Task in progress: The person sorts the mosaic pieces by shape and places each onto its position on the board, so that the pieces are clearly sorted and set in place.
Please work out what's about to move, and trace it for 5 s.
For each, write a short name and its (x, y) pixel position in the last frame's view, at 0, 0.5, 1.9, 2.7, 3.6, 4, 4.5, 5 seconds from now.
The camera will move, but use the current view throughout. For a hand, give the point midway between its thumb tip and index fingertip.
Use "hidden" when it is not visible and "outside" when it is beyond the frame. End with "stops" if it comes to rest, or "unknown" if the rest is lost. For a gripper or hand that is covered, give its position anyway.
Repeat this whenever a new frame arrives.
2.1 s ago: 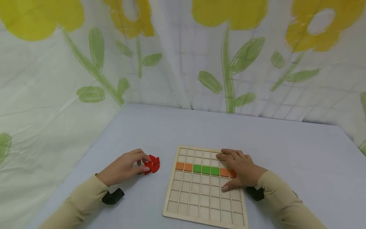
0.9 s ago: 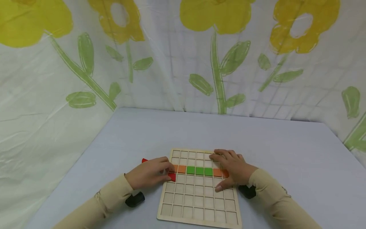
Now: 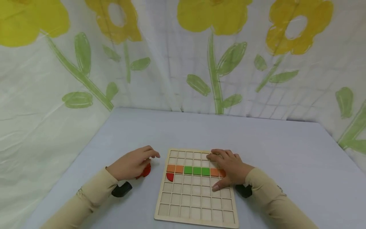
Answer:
red quarter-circle tile: (142, 162) (142, 163) (149, 164) (178, 179) stops
left hand: (151, 160) (140, 166) (155, 166) (178, 181) (177, 177) (175, 172) (138, 166) (142, 166)

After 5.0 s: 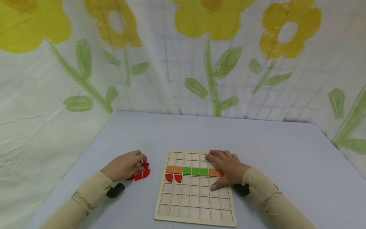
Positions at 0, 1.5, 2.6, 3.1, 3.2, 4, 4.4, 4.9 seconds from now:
red quarter-circle tile: (145, 166) (182, 175) (187, 179) stops
red quarter-circle tile: (130, 177) (130, 177) (130, 177) (130, 177) (130, 177) (130, 176) (129, 175) (137, 169)
left hand: (142, 167) (180, 177) (185, 179) (181, 174) (173, 169) (127, 180) (126, 179) (134, 172)

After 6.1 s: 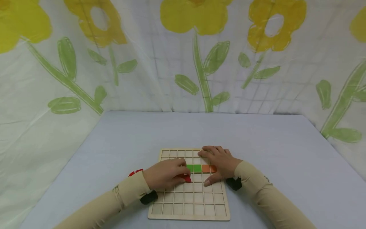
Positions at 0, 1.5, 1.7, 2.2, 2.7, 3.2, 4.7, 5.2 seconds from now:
red quarter-circle tile: (132, 174) (132, 174) (132, 174) (129, 175) (129, 176) (129, 181) (192, 176) (196, 177)
left hand: (185, 179) (142, 168) (132, 175) (129, 177) (128, 179) (127, 183) (191, 178) (193, 176)

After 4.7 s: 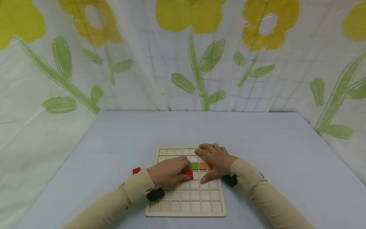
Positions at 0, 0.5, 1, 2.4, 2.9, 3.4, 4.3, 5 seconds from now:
red quarter-circle tile: (136, 170) (136, 170) (136, 170) (139, 172) (139, 172) (158, 165) (202, 176) (203, 174)
left hand: (187, 176) (190, 175) (191, 173) (139, 173) (139, 175) (156, 168) (199, 178) (201, 177)

